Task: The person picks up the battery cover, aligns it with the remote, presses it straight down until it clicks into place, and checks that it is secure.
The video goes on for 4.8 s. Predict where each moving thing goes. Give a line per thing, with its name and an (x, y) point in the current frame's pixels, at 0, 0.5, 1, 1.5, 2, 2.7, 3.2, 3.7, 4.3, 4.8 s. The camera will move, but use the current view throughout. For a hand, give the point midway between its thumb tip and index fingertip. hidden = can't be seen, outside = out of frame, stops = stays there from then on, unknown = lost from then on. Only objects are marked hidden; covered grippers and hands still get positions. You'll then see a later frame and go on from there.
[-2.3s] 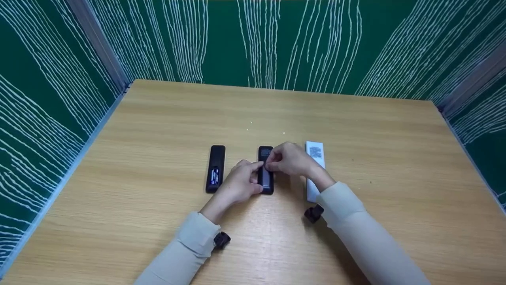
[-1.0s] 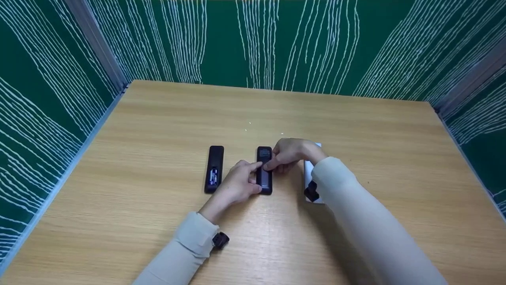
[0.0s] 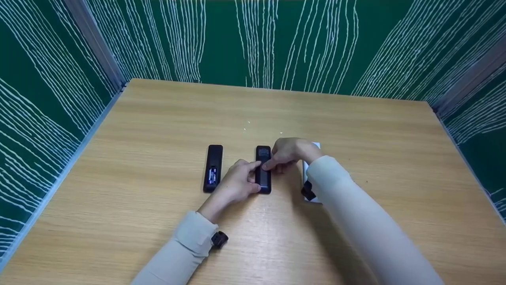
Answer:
right hand: (279, 168) (278, 168) (279, 168) (280, 168) (280, 167) (281, 171) (281, 173) (280, 176) stops

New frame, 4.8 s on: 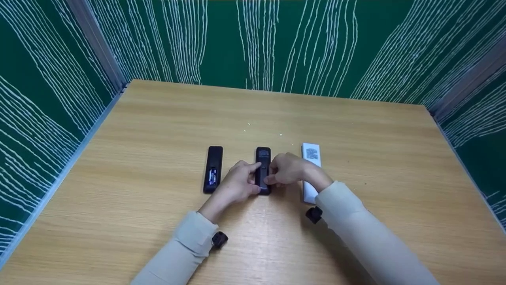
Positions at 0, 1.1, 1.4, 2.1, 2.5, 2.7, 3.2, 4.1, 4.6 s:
left hand: (269, 174) (269, 174) (269, 174) (269, 174) (269, 174) (270, 173) (265, 163) (224, 157) (221, 163)
right hand: (280, 180) (281, 174) (282, 174) (281, 179) (281, 180) (281, 181) (279, 172) (266, 160) (258, 157)

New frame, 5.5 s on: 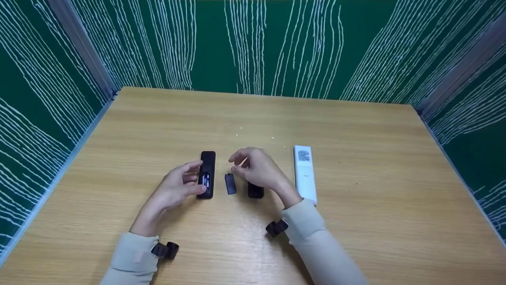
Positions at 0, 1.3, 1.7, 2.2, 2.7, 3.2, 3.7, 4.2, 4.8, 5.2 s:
dark gray battery cover: (230, 184) (230, 184) (230, 184) (231, 184) (229, 186) (230, 185) (228, 185) (225, 181) (216, 176) (209, 176)
right hand: (242, 165) (241, 167) (241, 169) (240, 171) (237, 175) (239, 175) (237, 174) (235, 169) (227, 162) (221, 163)

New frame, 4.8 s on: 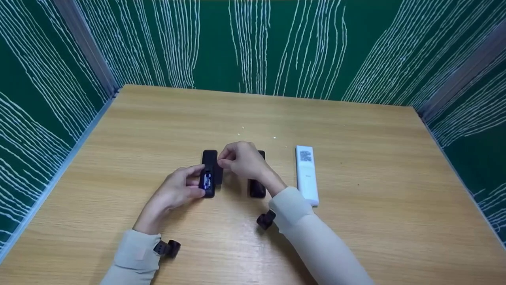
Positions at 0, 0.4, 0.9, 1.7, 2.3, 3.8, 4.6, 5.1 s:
dark gray battery cover: (218, 175) (211, 175) (207, 178) stops
right hand: (229, 162) (223, 162) (218, 165) (217, 167) (217, 168) (217, 169) (223, 165) (224, 170)

